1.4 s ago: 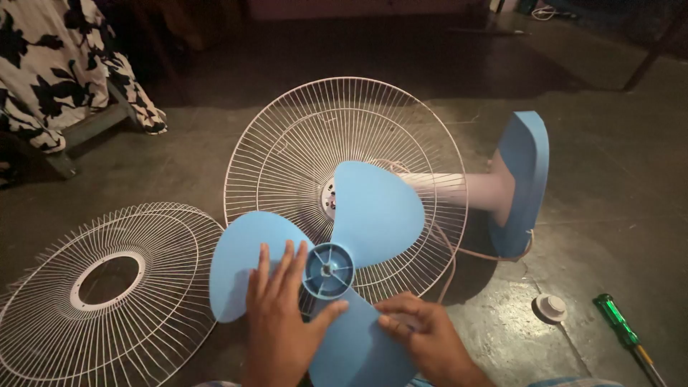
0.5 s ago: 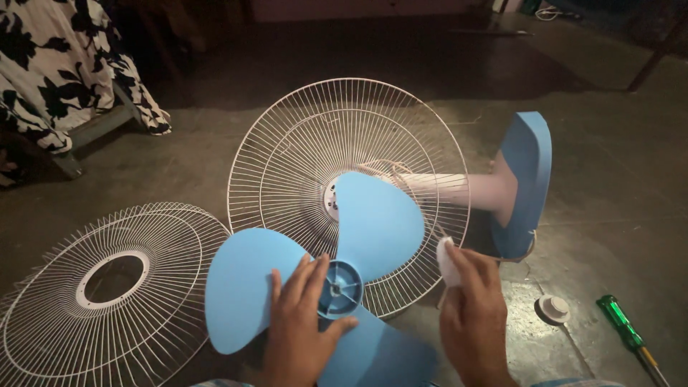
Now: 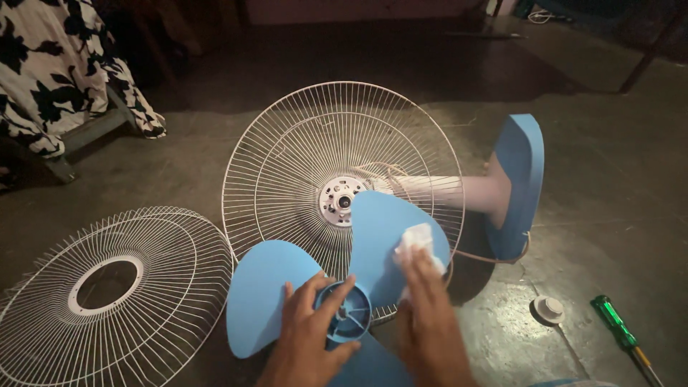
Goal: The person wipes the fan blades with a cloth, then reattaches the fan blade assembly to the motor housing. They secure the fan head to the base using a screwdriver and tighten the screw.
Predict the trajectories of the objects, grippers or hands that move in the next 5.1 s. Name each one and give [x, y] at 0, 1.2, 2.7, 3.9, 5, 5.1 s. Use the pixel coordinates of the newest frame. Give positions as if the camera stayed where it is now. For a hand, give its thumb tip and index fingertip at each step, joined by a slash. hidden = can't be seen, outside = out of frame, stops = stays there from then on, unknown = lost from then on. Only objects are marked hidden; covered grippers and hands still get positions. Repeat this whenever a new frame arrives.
blue three-blade fan propeller: [342, 312] [352, 319] [295, 278] [326, 298] [338, 299] [338, 298]
white wiping cloth: [419, 247] [423, 248] [391, 266] [435, 256] [428, 241] [449, 237]
left hand: [358, 350]/[354, 273] [362, 361]/[358, 280] [329, 289]/[279, 245] [343, 322]/[339, 258] [353, 327]/[346, 266] [352, 326]/[344, 266]
right hand: [408, 298]/[406, 258] [410, 293]/[399, 252] [410, 293]/[396, 265] [427, 273]/[428, 247] [385, 298]/[403, 246] [400, 283]/[425, 235]

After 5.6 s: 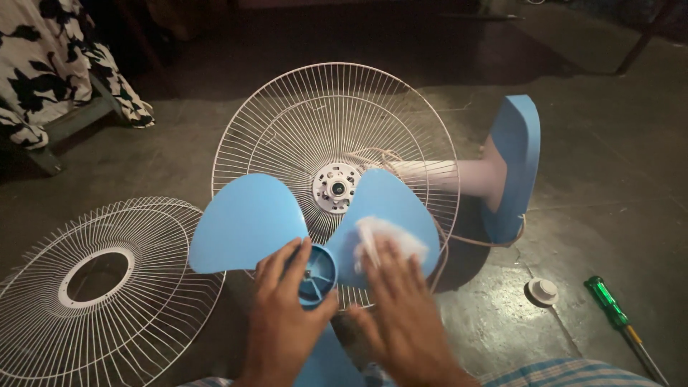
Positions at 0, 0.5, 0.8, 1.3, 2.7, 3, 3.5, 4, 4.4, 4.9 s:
blue three-blade fan propeller: [310, 274] [310, 273] [296, 268] [265, 262] [319, 284] [316, 281] [311, 280] [308, 279] [297, 274] [288, 270]
white wiping cloth: [389, 240] [362, 260] [423, 227] [397, 334] [367, 257] [426, 220] [374, 251] [369, 260] [417, 240] [581, 266]
left hand: [333, 293]/[306, 240] [335, 288]/[302, 241] [321, 277]/[278, 239] [295, 260]/[240, 246] [332, 316]/[324, 248] [330, 304]/[317, 244] [327, 302]/[307, 242] [329, 303]/[302, 242] [323, 295]/[286, 242] [312, 288]/[275, 235]
right hand: [351, 308]/[367, 251] [335, 328]/[342, 274] [383, 280]/[402, 232] [374, 292]/[366, 285] [335, 327]/[348, 264] [377, 279]/[410, 225] [339, 323]/[361, 261] [363, 323]/[346, 269] [425, 279]/[410, 239] [585, 286]/[590, 280]

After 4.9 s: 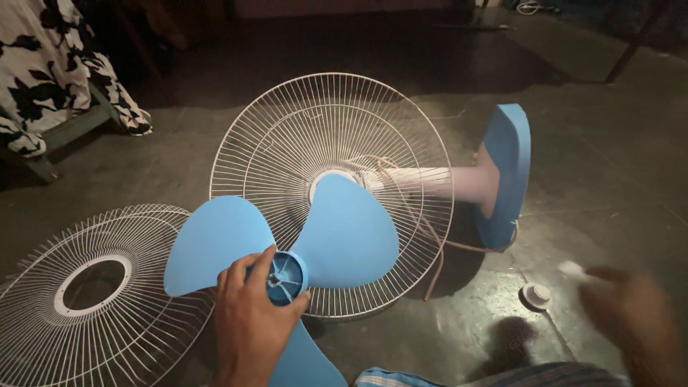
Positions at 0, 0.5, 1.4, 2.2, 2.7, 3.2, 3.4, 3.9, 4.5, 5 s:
blue three-blade fan propeller: [283, 277] [259, 264] [180, 249] [79, 262] [68, 306] [73, 302] [76, 294] stops
round white blade cap: [536, 296] [536, 296] [536, 296] [536, 296] hidden hidden hidden hidden [545, 298] [596, 317]
left hand: [307, 294]/[269, 243] [290, 278]/[241, 234] [142, 259]/[166, 250] [29, 370]/[32, 369] [70, 360]/[38, 375] [80, 344]/[44, 360] [89, 336]/[45, 351] [180, 311]/[117, 297] [211, 321]/[157, 301] [215, 327]/[160, 309]
right hand: [577, 291]/[583, 284] [535, 313]/[555, 302] [291, 298]/[268, 312] [108, 287]/[117, 267] [90, 325]/[99, 307] [125, 326]/[141, 316] [190, 334]/[203, 320] [471, 301]/[479, 284] [541, 303]/[549, 295] [613, 321]/[625, 311]

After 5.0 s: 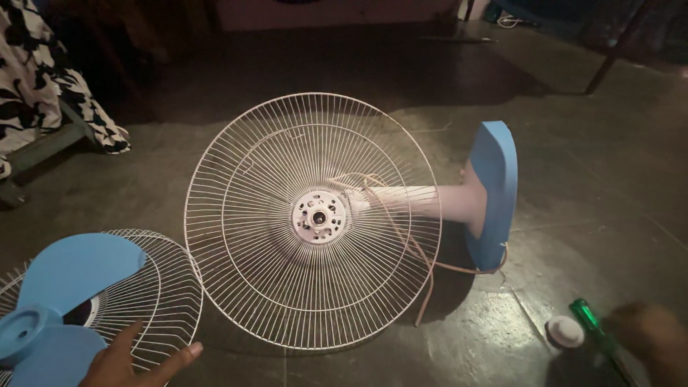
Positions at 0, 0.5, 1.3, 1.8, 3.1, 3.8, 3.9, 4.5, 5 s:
table fan body with rear grille and blue base: [367, 201] [367, 201] [367, 201] [367, 201] [373, 200] [373, 204] [375, 205] [385, 176] [382, 164]
green-handled screwdriver: [600, 338] [651, 317] [630, 352] [638, 347] hidden hidden hidden [601, 302] [601, 302]
left hand: [191, 350]/[134, 332] [176, 360]/[140, 328] [177, 361]/[195, 331] [180, 364]/[167, 326] [228, 282]/[224, 268] [230, 288]/[226, 283] [227, 288]/[225, 283] [227, 262]/[227, 262] [215, 243]/[219, 246]
right hand: [595, 333]/[606, 322] [610, 338]/[623, 337] [633, 354]/[651, 353] [628, 354]/[657, 352] [560, 239]/[561, 222] [414, 171]/[402, 173] [427, 184]/[408, 183] [405, 176]/[417, 166] [415, 153]/[411, 137]

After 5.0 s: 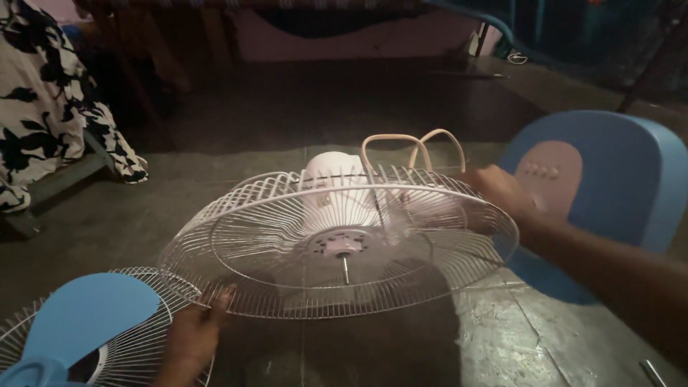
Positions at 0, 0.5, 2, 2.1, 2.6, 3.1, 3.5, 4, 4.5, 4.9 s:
table fan body with rear grille and blue base: [403, 207] [402, 215] [405, 251] [405, 257] [393, 257] [396, 259] stops
left hand: [227, 295]/[230, 295] [221, 286]/[222, 298] [227, 304]/[226, 321] [227, 315]/[223, 335] [229, 327]/[221, 344] [212, 291]/[199, 286] [221, 325]/[218, 319] [221, 321]/[221, 322] [228, 322]/[223, 320] [226, 324]/[221, 323]
right hand: [449, 207]/[443, 188] [446, 214]/[446, 202] [435, 264]/[440, 243] [438, 267]/[439, 248] [463, 199]/[468, 198] [345, 301]/[356, 309] [347, 304]/[352, 313] [347, 304]/[350, 311] [382, 197]/[400, 194] [452, 171]/[463, 169]

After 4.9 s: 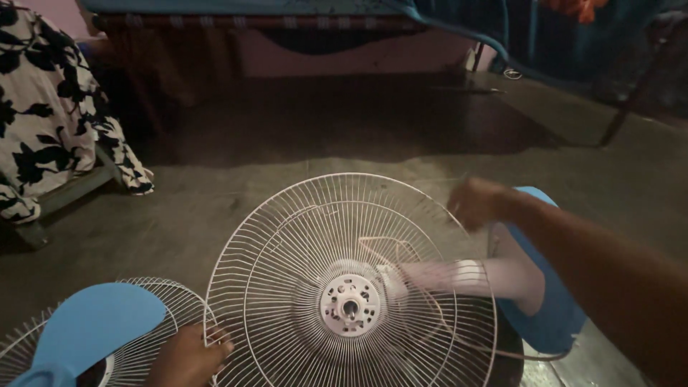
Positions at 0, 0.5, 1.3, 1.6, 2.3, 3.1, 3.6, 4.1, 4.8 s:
table fan body with rear grille and blue base: [400, 279] [397, 278] [403, 250] [408, 237] [415, 259] [428, 305] stops
left hand: [228, 346]/[222, 345] [220, 345]/[223, 347] [219, 330]/[213, 325] [224, 317]/[227, 306] [227, 330]/[238, 334] [294, 369]/[267, 330] [309, 382]/[286, 333] [291, 382]/[288, 342] [302, 376]/[292, 335]
right hand: [451, 192]/[461, 190] [437, 284]/[435, 277] [437, 257]/[433, 244] [443, 257]/[434, 203] [455, 280]/[454, 247] [462, 323]/[465, 286] [462, 329]/[461, 288] [465, 332]/[460, 290] [457, 331]/[462, 285]

